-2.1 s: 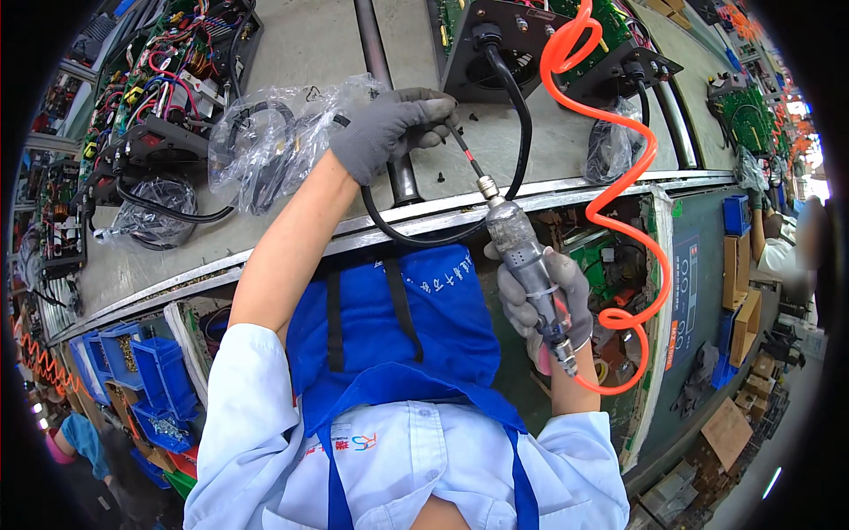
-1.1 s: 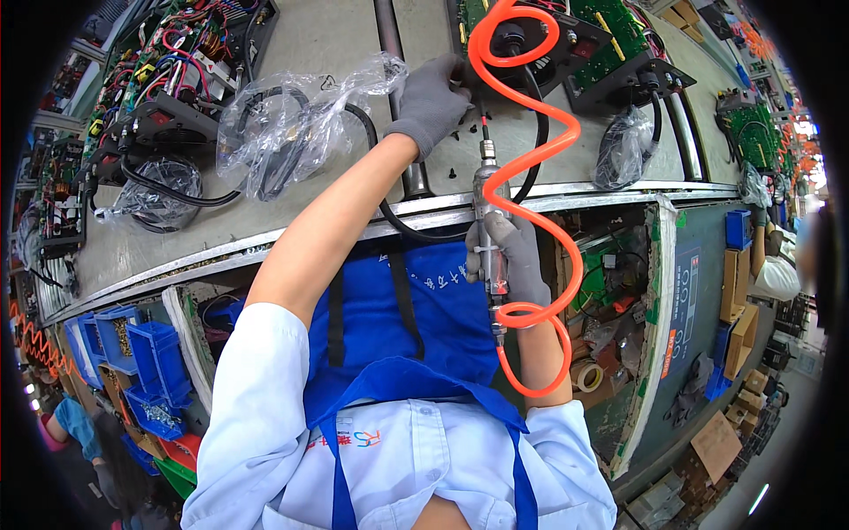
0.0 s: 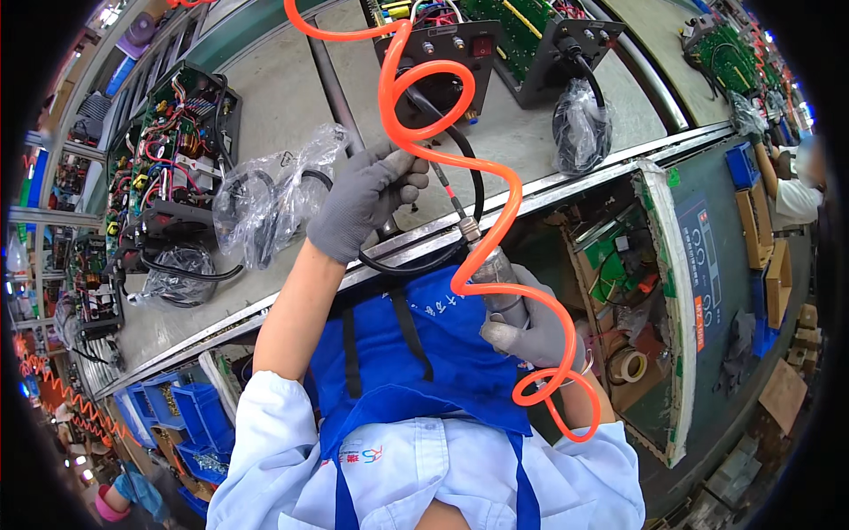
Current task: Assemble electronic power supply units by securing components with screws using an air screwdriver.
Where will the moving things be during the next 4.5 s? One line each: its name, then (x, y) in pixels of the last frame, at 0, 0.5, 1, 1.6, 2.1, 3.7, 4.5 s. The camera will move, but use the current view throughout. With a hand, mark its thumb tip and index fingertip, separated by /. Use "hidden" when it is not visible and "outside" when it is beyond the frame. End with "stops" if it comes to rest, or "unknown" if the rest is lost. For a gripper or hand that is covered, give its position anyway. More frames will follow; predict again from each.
silver air screwdriver with orange hose: (496, 281) (500, 282) (534, 264) (500, 225) (496, 221) hidden hidden
left hand: (404, 146)/(422, 150) (401, 131)/(415, 151) (389, 134)/(390, 139) (389, 125)/(375, 113) (398, 125)/(388, 120) (326, 205)/(321, 195) (298, 223)/(296, 216)
right hand: (487, 334)/(487, 285) (499, 337)/(489, 283) (511, 310)/(525, 258) (482, 238)/(492, 224) (482, 231)/(486, 221) (518, 114)/(506, 88) (485, 131)/(502, 116)

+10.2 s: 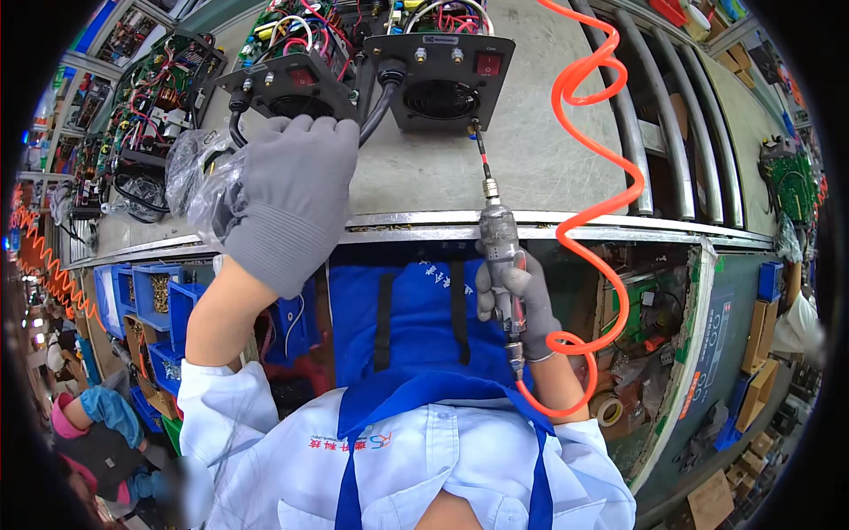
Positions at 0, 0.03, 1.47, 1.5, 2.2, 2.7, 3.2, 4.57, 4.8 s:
silver air screwdriver with orange hose: (500, 252) (498, 251) (480, 276) (479, 278) (491, 251) stops
coiled power cord in plastic bag: (223, 199) (219, 198) (394, 242) stops
left hand: (334, 170)/(339, 135) (339, 171)/(342, 137) (476, 130)/(470, 151) (474, 130)/(471, 148) (472, 127)/(479, 132) stops
right hand: (502, 276)/(488, 252) (505, 276)/(486, 251) (468, 306)/(470, 285) (468, 306)/(470, 285) (485, 276)/(478, 264) (504, 273)/(472, 253) (491, 276)/(479, 266) (510, 268)/(472, 251) (501, 273)/(471, 257)

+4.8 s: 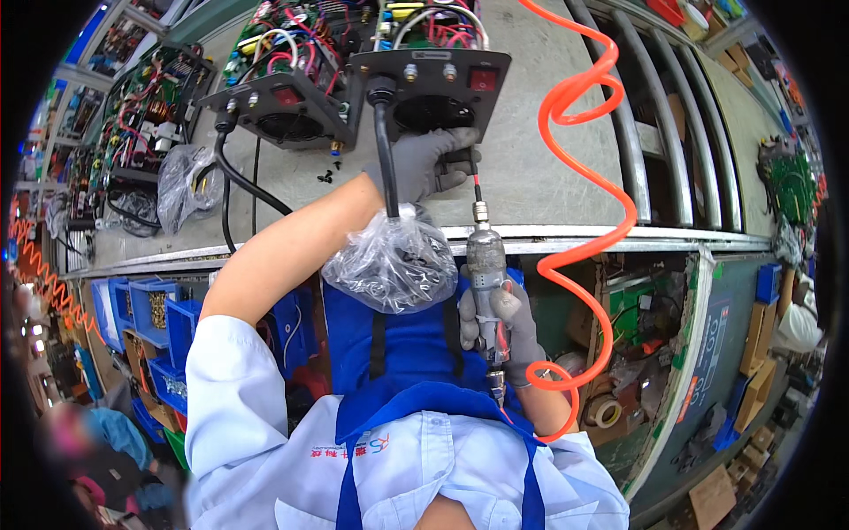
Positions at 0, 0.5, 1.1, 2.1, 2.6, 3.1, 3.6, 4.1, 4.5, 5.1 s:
silver air screwdriver with orange hose: (487, 268) (498, 307) (516, 299) (492, 290) (500, 287) (496, 292) (501, 283) (505, 265) (491, 277) (488, 281)
small black screw: hidden hidden hidden (426, 154) (439, 154) (427, 164) (469, 122) (488, 100) hidden hidden
left hand: (473, 137)/(477, 143) (449, 155)/(451, 166) (337, 175)/(317, 167) (412, 141)/(417, 151) (426, 140)/(440, 145) (440, 141)/(436, 165) (434, 137)/(451, 149) (382, 149)/(400, 147) (392, 153)/(413, 150) (435, 133)/(459, 137)
right hand: (499, 295)/(469, 275) (509, 344)/(485, 307) (541, 349)/(491, 297) (493, 345)/(480, 291) (498, 340)/(487, 288) (496, 343)/(486, 295) (485, 331)/(487, 293) (487, 315)/(488, 278) (497, 314)/(473, 281) (487, 312)/(470, 277)

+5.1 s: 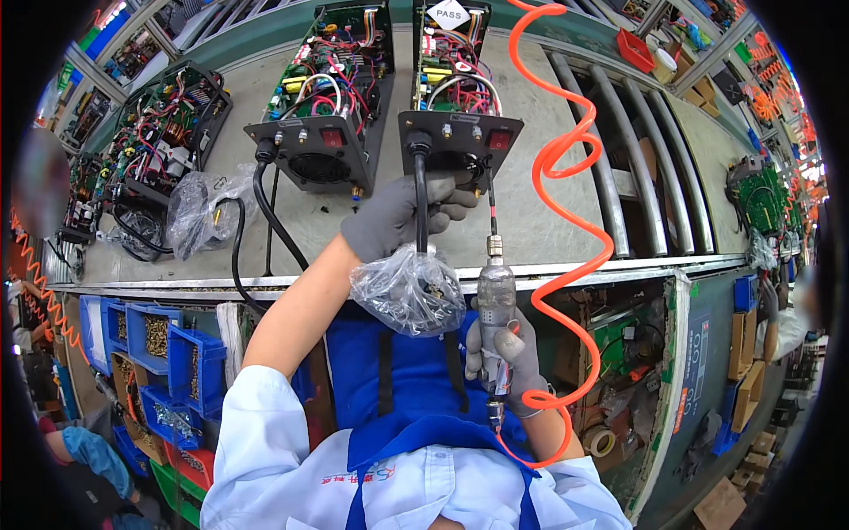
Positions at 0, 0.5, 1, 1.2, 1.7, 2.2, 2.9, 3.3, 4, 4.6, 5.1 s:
silver air screwdriver with orange hose: (496, 305) (491, 306) (497, 301) (502, 300) (513, 311) (515, 318) (522, 304) (521, 309) (494, 293) (494, 298) (494, 289)
black power cord in loose plastic bag: (210, 212) (210, 212) (210, 212) (210, 212) (210, 212) (210, 212) (217, 248) (272, 253) (277, 251) (263, 243) (263, 243)
left hand: (447, 179)/(463, 184) (451, 170)/(473, 167) (370, 191)/(393, 188) (241, 176)/(265, 166) (133, 164)/(117, 175) (187, 183)/(162, 198) (223, 243)/(214, 240) (310, 281)/(296, 274) (238, 246)/(249, 236) (369, 341)/(386, 340) (265, 248)/(277, 232)
right hand: (500, 328)/(477, 306) (511, 326)/(474, 310) (522, 310)/(478, 287) (531, 308)/(485, 283) (526, 323)/(482, 287) (519, 318)/(475, 287) (553, 335)/(501, 290) (549, 332)/(492, 298) (513, 319)/(468, 289) (497, 345)/(477, 297) (512, 316)/(469, 286)

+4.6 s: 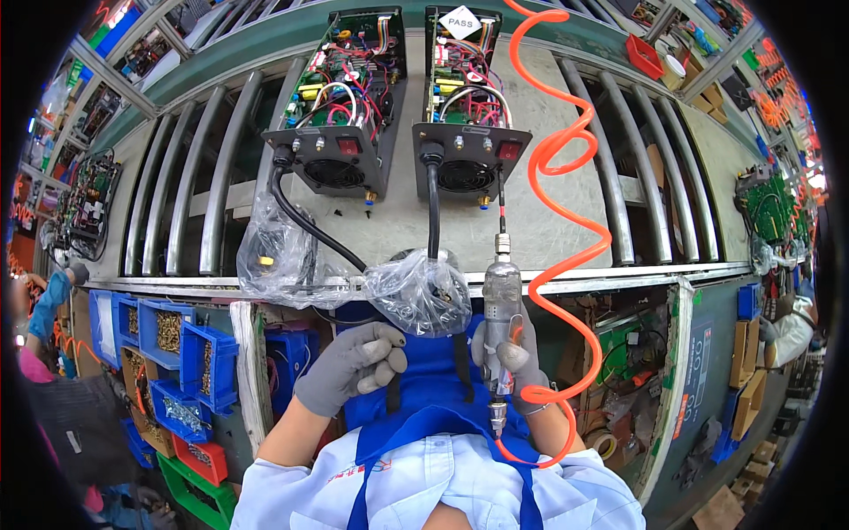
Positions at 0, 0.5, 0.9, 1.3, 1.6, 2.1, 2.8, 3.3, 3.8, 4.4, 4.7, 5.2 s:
silver air screwdriver with orange hose: (501, 302) (501, 294) (503, 291) (504, 306) (497, 323) (500, 318) (506, 309) (488, 301) (488, 299) (485, 319) (493, 317) (475, 319)
small black screw: hidden hidden hidden hidden (463, 207) (454, 209) (489, 192) (485, 192) hidden hidden hidden hidden
left hand: (381, 340)/(397, 339) (283, 250)/(294, 234) (380, 212)/(394, 207) (457, 199)/(466, 199) (452, 193)/(463, 200) (451, 188)/(457, 209) (424, 187)/(420, 195) (413, 186)/(410, 178) (336, 205)/(326, 194) (350, 213)/(347, 208) (403, 203)/(414, 212) (418, 203)/(430, 209)
right hand: (503, 347)/(485, 300) (517, 320)/(478, 290) (516, 311)/(481, 291) (509, 332)/(491, 308) (493, 359)/(485, 321) (501, 347)/(484, 316) (499, 334)/(494, 313) (479, 322)/(476, 308) (478, 316)/(475, 305) (483, 347)/(476, 314) (482, 349)/(477, 305) (469, 356)/(463, 314)

